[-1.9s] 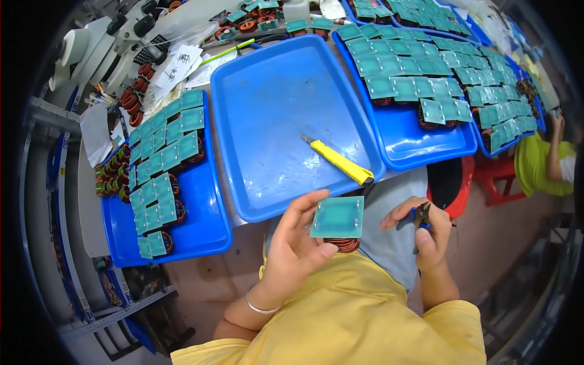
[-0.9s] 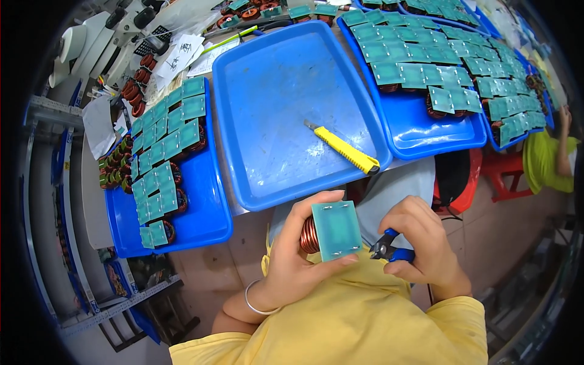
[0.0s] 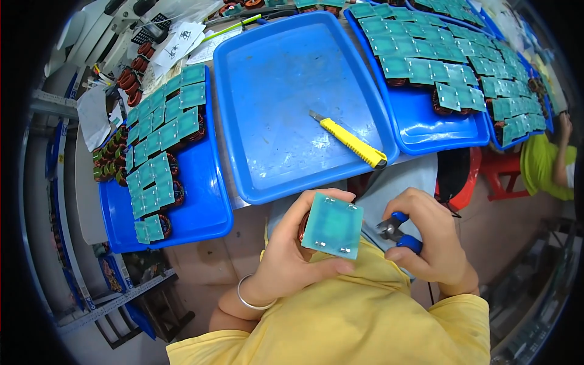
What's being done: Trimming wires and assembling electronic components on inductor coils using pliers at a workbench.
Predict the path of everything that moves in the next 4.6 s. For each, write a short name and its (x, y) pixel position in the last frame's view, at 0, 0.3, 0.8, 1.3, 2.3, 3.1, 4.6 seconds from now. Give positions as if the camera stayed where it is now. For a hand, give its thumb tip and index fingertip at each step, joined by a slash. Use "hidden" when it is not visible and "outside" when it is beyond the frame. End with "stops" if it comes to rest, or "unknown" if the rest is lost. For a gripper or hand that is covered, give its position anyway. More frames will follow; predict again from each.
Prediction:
blue-handled cutting pliers: (396, 232) (383, 254) (385, 254) (384, 248) (371, 246) (367, 247) (389, 224)
copper coil with green board: (330, 226) (331, 231) (338, 238) (341, 229) (339, 230) (336, 234) (344, 243)
left hand: (356, 274)/(338, 194) (361, 270)/(345, 198) (370, 265)/(353, 202) (367, 258)/(350, 201) (356, 251)/(339, 206) (353, 250)/(341, 213) (364, 269)/(354, 209)
right hand: (378, 257)/(392, 216) (373, 272)/(394, 234) (378, 276)/(401, 232) (379, 266)/(394, 239) (366, 261)/(382, 238) (362, 261)/(379, 244) (380, 244)/(403, 213)

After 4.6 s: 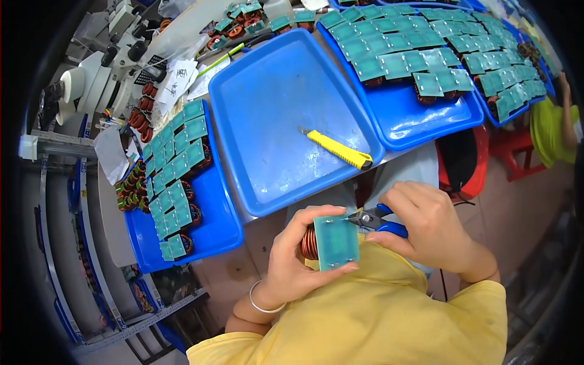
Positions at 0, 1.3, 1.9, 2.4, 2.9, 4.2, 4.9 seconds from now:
blue-handled cutting pliers: (376, 220) (358, 232) (371, 230) (373, 236) (370, 233) (420, 97) (372, 151)
copper coil with green board: (331, 242) (334, 232) (341, 244) (341, 250) (340, 247) (411, 92) (404, 88)
copper coil with green board: (196, 153) (196, 153) (196, 153) (196, 153) (196, 153) (196, 153) (206, 169)
left hand: (354, 265)/(336, 209) (345, 226)/(344, 233) (353, 268)/(348, 219) (354, 279)/(351, 224) (353, 271)/(350, 223) (209, 173)/(189, 151) (225, 186)/(190, 160)
right hand: (369, 240)/(389, 208) (351, 230)/(363, 240) (365, 246)/(381, 222) (365, 252)/(385, 226) (365, 247)/(380, 225) (425, 111)/(413, 78) (359, 168)/(346, 156)

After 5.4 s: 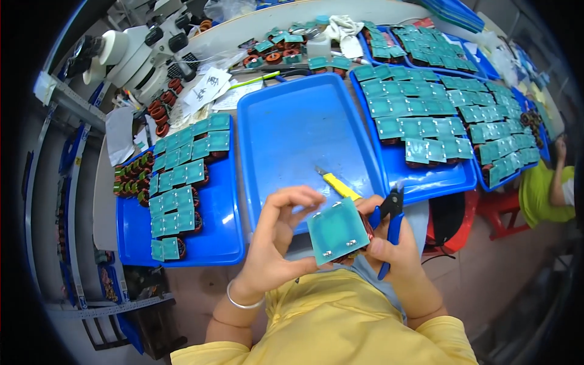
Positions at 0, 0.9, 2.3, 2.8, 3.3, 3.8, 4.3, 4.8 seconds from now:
blue-handled cutting pliers: (392, 217) (391, 253) (376, 278) (355, 265) (365, 283) (368, 291) (352, 272) (366, 266)
copper coil with green board: (339, 232) (333, 238) (336, 264) (328, 262) (339, 273) (341, 279) (330, 269) (335, 270)
left hand: (336, 269)/(314, 204) (326, 252)/(335, 208) (359, 290)/(342, 238) (340, 260)/(335, 253) (352, 291)/(346, 265) (355, 298)/(349, 268) (339, 264)/(336, 265) (349, 291)/(343, 256)
right hand: (367, 244)/(350, 211) (381, 265)/(380, 233) (369, 295)/(385, 267) (353, 268)/(360, 280) (360, 297)/(374, 275) (362, 303)/(378, 279) (346, 265)/(358, 277) (364, 275)/(375, 261)

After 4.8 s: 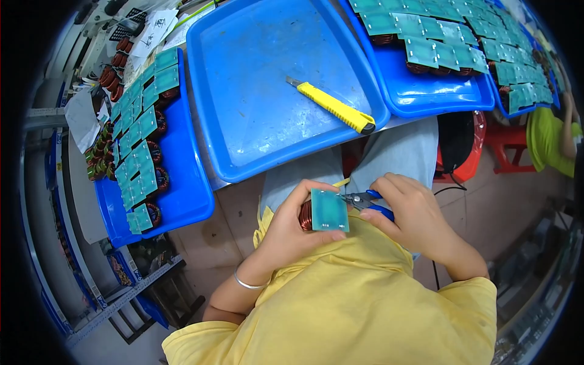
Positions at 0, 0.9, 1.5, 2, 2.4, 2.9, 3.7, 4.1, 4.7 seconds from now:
blue-handled cutting pliers: (367, 202) (372, 215) (346, 202) (361, 208) (366, 216) (343, 199) (435, 89) (404, 57) (416, 139)
copper coil with green board: (326, 212) (326, 233) (322, 203) (330, 223) (332, 232) (327, 208) (403, 81) (396, 52) (393, 50)
copper coil with green board: (167, 79) (167, 79) (167, 79) (167, 79) (167, 79) (167, 79) (167, 79) (167, 79) (168, 98)
left hand: (348, 237)/(335, 191) (350, 261)/(337, 205) (334, 202)/(332, 201) (349, 256)/(344, 201) (350, 259)/(348, 205) (341, 205)/(343, 206) (314, 228)/(336, 167) (175, 120)/(154, 92) (179, 115)/(162, 85)
right hand: (365, 214)/(378, 195) (366, 232)/(385, 203) (346, 202)/(361, 212) (355, 225)/(376, 201) (357, 232)/(377, 205) (344, 199)/(360, 202) (411, 118)/(411, 61) (409, 76)/(397, 40) (407, 150)/(400, 115)

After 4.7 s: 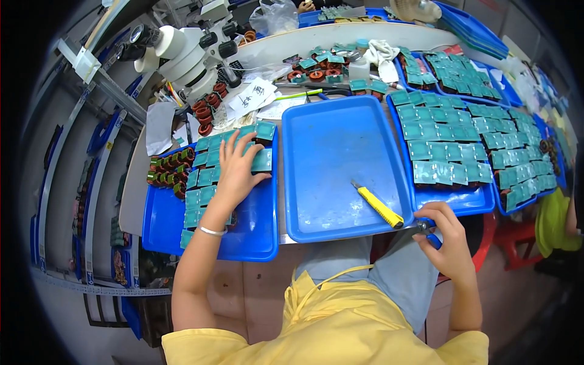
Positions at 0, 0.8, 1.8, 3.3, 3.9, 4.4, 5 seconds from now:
blue-handled cutting pliers: (427, 232) (430, 244) (395, 276) (379, 287) (385, 287) (385, 295) (369, 278)
copper coil with green board: (261, 160) (385, 238) (360, 255) (346, 273) (362, 270) (362, 276) (349, 277)
left hand: (263, 176)/(260, 147) (371, 268)/(365, 227) (380, 285)/(363, 225) (355, 268)/(352, 272) (371, 288)/(366, 253) (370, 297)/(367, 259) (356, 273)/(352, 274)
right hand: (421, 239)/(420, 216) (390, 271)/(400, 235) (388, 289)/(406, 263) (366, 275)/(379, 293) (378, 298)/(394, 282) (378, 307)/(395, 287) (366, 272)/(374, 282)

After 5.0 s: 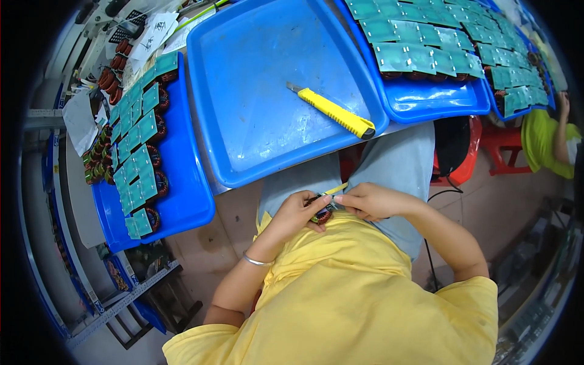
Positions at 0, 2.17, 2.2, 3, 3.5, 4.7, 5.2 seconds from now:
blue-handled cutting pliers: (345, 206) (348, 195) (349, 195) (362, 219) (346, 203) (472, 96) (480, 117)
copper coil with green board: (320, 209) (323, 203) (323, 204) (327, 233) (322, 214) (482, 90) (504, 100)
left hand: (327, 202)/(324, 204) (327, 207)/(332, 198) (330, 210)/(333, 195) (338, 261)/(343, 205) (334, 222)/(333, 211) unknown
right hand: (338, 199)/(352, 209) (340, 206)/(352, 207) (340, 204)/(352, 201) (354, 235)/(374, 207) (342, 211)/(357, 204) (470, 108)/(479, 83) (468, 133)/(484, 106)

